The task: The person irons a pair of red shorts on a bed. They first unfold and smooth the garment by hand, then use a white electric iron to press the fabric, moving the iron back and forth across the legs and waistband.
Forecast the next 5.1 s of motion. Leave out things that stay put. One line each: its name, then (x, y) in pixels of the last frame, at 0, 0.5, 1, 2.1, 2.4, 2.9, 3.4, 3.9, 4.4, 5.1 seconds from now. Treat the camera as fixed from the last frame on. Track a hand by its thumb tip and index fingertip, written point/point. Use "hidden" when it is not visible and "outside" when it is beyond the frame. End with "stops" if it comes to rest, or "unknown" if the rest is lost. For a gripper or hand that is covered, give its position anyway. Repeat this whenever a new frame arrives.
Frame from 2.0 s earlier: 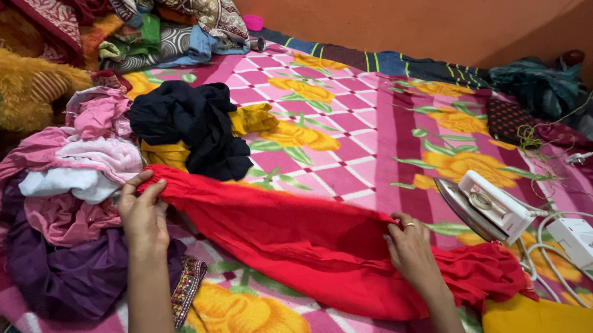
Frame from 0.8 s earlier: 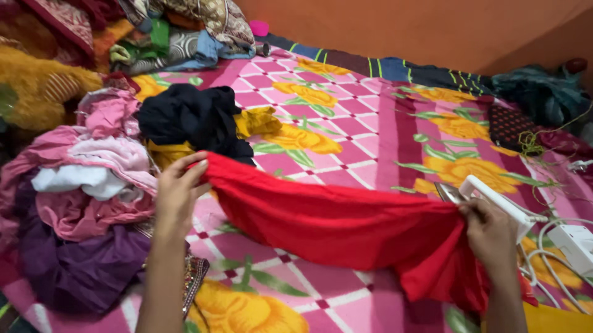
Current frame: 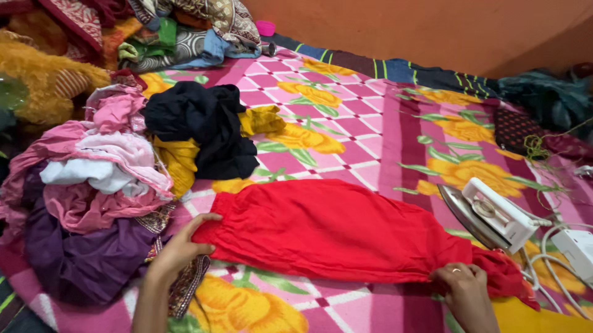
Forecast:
red trousers: (357, 236) (344, 235) (354, 236) (335, 235) (324, 238) (327, 235) (332, 226) (330, 225) (319, 225) (319, 226)
left hand: (212, 253)/(220, 222) (234, 196)/(222, 187) (224, 198)/(212, 195) (348, 244)/(332, 215) (388, 275)/(396, 256) (324, 221)/(328, 213) (317, 211)/(316, 201) (306, 205)/(305, 197) (283, 199)/(279, 192) (285, 199)/(279, 191)
right hand: (446, 287)/(435, 276) (366, 240)/(360, 227) (300, 247)/(310, 215) (481, 258)/(478, 247) (494, 267)/(492, 254) (478, 273)/(483, 260) (504, 275)/(500, 252) (484, 240)/(479, 231) (463, 242)/(463, 235) (488, 269)/(490, 262)

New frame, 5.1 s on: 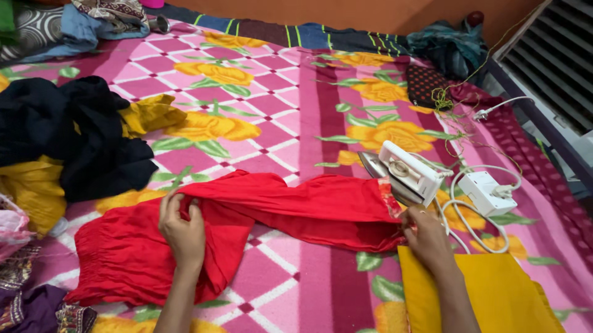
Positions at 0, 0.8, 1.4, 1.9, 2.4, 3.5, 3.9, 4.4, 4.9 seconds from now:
red trousers: (243, 222) (247, 213) (261, 215) (306, 241) (297, 250) (297, 248) (290, 242) stops
white electric iron: (403, 175) (403, 175) (403, 175) (403, 175) (403, 175) (403, 175) (403, 175) (404, 177) (279, 177)
left hand: (193, 204)/(184, 196) (197, 203)/(192, 194) (247, 220)/(248, 213) (297, 266)/(300, 251) (168, 219)/(141, 209) (232, 278)/(213, 224) (177, 262)/(158, 233) (169, 260)/(153, 203) (105, 231)/(84, 214)
right hand: (407, 229)/(408, 223) (442, 204)/(445, 200) (525, 222)/(520, 217) (547, 273)/(546, 268) (295, 235)/(298, 220) (238, 234)/(245, 204) (319, 177)/(329, 163) (401, 159)/(417, 158) (288, 167)/(304, 147)

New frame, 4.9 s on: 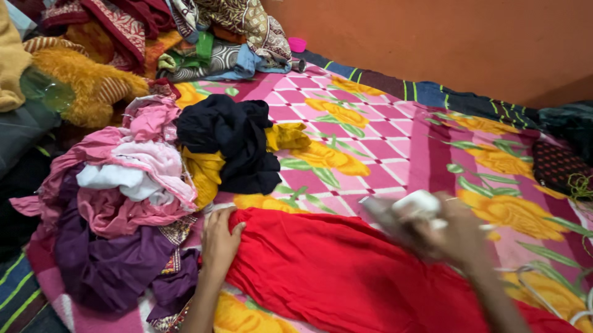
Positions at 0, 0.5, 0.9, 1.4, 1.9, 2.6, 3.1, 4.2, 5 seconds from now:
white electric iron: (417, 225) (310, 252) (307, 272) (316, 256) (302, 272) (293, 230) (298, 265) (307, 254) (299, 264)
left hand: (242, 224)/(232, 207) (238, 226)/(219, 229) (240, 232)/(221, 220) (236, 230)/(220, 222) (259, 217)/(232, 210) (253, 215)/(240, 212) (246, 212)/(233, 206) (246, 209)/(233, 199) (228, 272)/(228, 240)
right hand: (412, 217)/(431, 202) (294, 244)/(316, 236) (290, 272)/(311, 259) (300, 244)/(322, 242) (288, 264)/(310, 259) (274, 222)/(296, 214) (285, 260)/(306, 255) (298, 243)/(318, 224) (284, 251)/(308, 241)

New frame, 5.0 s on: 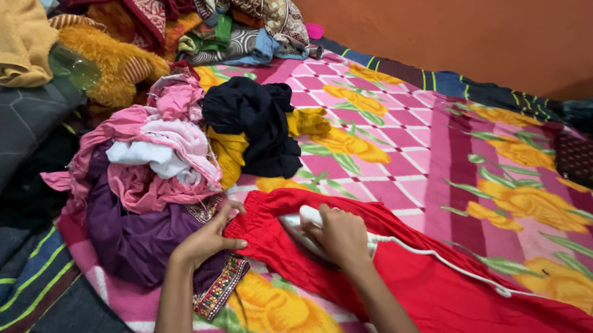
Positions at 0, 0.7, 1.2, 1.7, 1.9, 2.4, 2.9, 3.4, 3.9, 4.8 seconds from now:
white electric iron: (324, 236) (323, 274) (330, 289) (295, 260) (307, 271) (326, 283) (321, 283) (311, 261) (312, 261) (313, 228)
left hand: (246, 247)/(245, 216) (230, 239)/(249, 219) (224, 228)/(240, 216) (231, 222)/(247, 218) (244, 228)/(244, 211) (232, 250)/(249, 218) (221, 236)/(242, 218) (230, 230)/(247, 217) (252, 184)/(242, 183) (263, 189)/(244, 186)
right hand: (302, 227)/(325, 219) (294, 268)/(320, 259) (303, 289)/(327, 272) (265, 257)/(293, 246) (279, 266)/(305, 256) (299, 274)/(324, 264) (293, 277)/(320, 265) (283, 252)/(308, 243) (282, 251)/(307, 243) (292, 216)/(315, 211)

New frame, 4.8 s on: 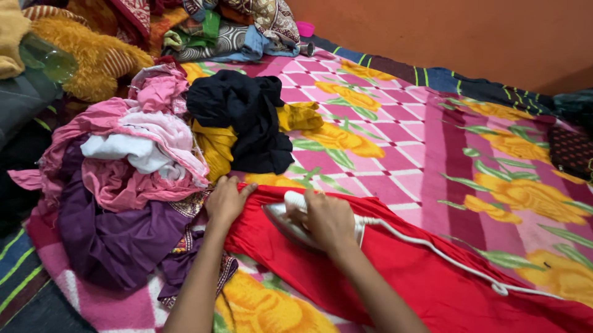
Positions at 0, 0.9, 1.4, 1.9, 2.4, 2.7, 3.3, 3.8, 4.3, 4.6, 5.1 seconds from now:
white electric iron: (310, 222) (360, 242) (367, 220) (379, 224) (409, 262) (387, 275) (361, 223) (422, 236) (422, 248) (420, 241) (417, 253)
left hand: (256, 184)/(236, 182) (288, 202)/(281, 187) (224, 190)/(205, 183) (314, 213)/(304, 190) (292, 200)/(281, 177) (297, 202)/(281, 177) (289, 197)/(282, 182) (299, 205)/(281, 178) (321, 224)/(324, 208) (356, 193)/(352, 191) (367, 186)/(364, 186)
right hand: (288, 211)/(312, 205) (334, 227)/(364, 223) (343, 201)/(370, 196) (357, 201)/(385, 202) (383, 241)/(414, 239) (358, 258)/(390, 251) (343, 203)/(361, 201) (403, 212)/(429, 214) (400, 225)/(430, 224) (396, 222)/(423, 218) (399, 239)/(417, 227)

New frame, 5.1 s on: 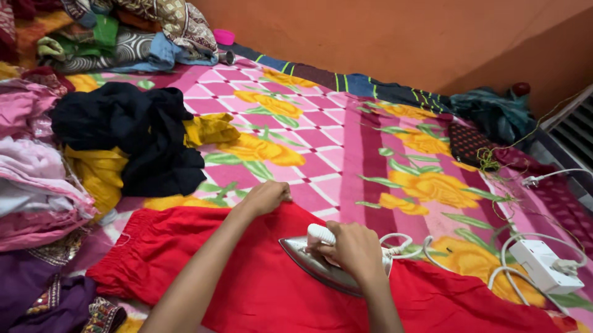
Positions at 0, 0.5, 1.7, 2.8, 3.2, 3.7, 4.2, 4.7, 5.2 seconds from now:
white electric iron: (331, 260) (329, 237) (305, 230) (306, 243) (307, 246) (294, 227) (320, 250) (318, 253) (299, 235)
left hand: (287, 197)/(286, 197) (287, 194)/(286, 194) (241, 191)/(236, 192) (248, 228)/(243, 203) (249, 228)/(244, 203) (249, 227)/(238, 199) (248, 227)/(233, 201) (246, 242)/(235, 214) (246, 239)/(231, 210)
right hand: (313, 249)/(330, 233) (305, 217)/(333, 215) (280, 212)/(305, 210) (281, 225)/(306, 222) (281, 227)/(307, 226) (269, 207)/(292, 207) (294, 230)/(321, 227) (291, 233)/(316, 228) (273, 216)/(298, 214)

